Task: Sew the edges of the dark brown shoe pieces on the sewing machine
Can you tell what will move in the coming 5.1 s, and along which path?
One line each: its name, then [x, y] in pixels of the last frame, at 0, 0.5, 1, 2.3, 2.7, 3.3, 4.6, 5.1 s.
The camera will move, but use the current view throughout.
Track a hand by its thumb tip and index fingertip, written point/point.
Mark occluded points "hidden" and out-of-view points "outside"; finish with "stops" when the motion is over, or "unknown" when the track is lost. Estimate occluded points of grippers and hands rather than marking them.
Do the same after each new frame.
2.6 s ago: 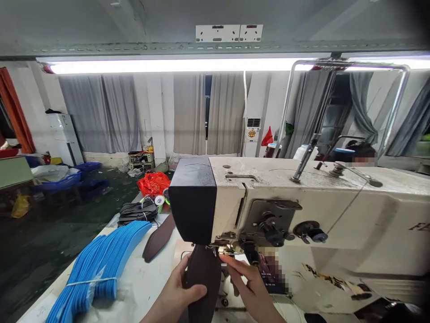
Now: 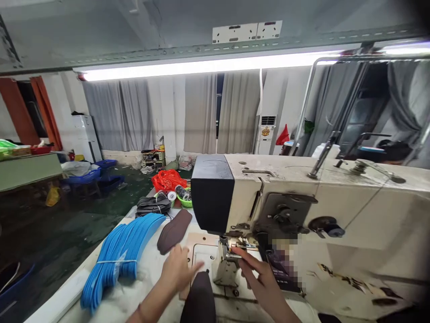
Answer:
dark brown shoe piece: [200, 300] [208, 303] [222, 278] hidden [217, 266] [223, 263] [202, 241] [203, 264]
left hand: [199, 261]/[191, 254] [206, 293]/[208, 282] [225, 255]/[222, 250] unknown

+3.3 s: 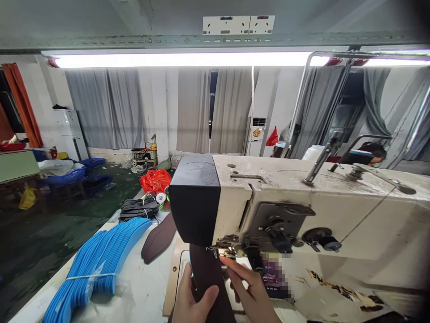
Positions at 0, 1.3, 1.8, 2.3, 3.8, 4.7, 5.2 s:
dark brown shoe piece: [208, 280] [185, 256] [184, 286] [206, 294] [205, 263] [207, 252] [164, 237]
left hand: [217, 281]/[205, 259] [210, 259]/[206, 253] [207, 258]/[207, 254] [215, 277]/[213, 268] [211, 269]/[206, 244] [211, 241]/[212, 232] [160, 237]/[163, 228]

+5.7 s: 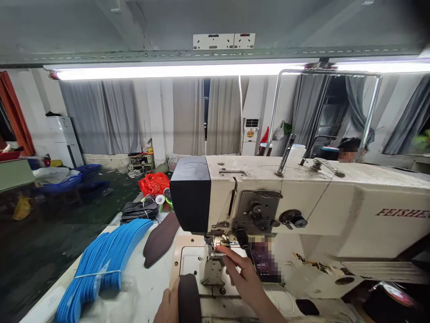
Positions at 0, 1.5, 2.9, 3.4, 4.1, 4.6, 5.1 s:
dark brown shoe piece: hidden [202, 280] [203, 275] [207, 281] [194, 271] [197, 259] [197, 253]

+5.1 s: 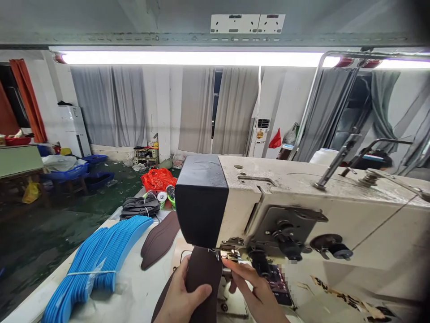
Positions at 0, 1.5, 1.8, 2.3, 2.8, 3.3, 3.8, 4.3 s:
dark brown shoe piece: [203, 283] [191, 257] [177, 281] [207, 295] [210, 299] [204, 292] [207, 274] [209, 259]
left hand: [211, 283]/[202, 253] [214, 263]/[208, 260] [221, 278]/[214, 282] [211, 301]/[209, 277] [211, 318]/[210, 292] [206, 304]/[203, 273] [216, 281]/[205, 256] [215, 257]/[206, 246]

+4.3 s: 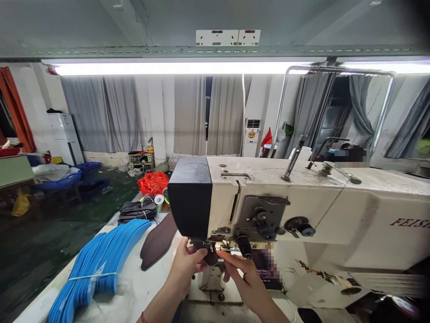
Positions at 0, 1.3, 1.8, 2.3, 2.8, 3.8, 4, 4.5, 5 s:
dark brown shoe piece: [204, 249] [167, 210] [157, 243] stops
dark brown shoe piece: hidden [165, 300] [162, 309] [176, 304] [199, 291] [203, 283] [202, 283] [201, 280] [198, 271]
left hand: [209, 248]/[201, 239] [163, 222]/[164, 214] [178, 285]/[169, 273] [187, 270]/[185, 263] [211, 262]/[205, 254] [210, 262]/[206, 252] [211, 265]/[206, 249] [204, 298]/[204, 269] [208, 262]/[206, 250]

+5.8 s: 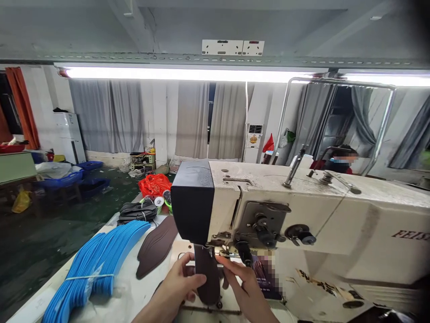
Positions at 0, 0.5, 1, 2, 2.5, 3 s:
dark brown shoe piece: [206, 269] [200, 254] [174, 277] [203, 290] [198, 285] [201, 265]
left hand: [209, 276]/[204, 262] [207, 258]/[203, 251] [213, 271]/[211, 283] [199, 315]/[200, 275] [200, 290]/[198, 261] [208, 263]/[196, 244]

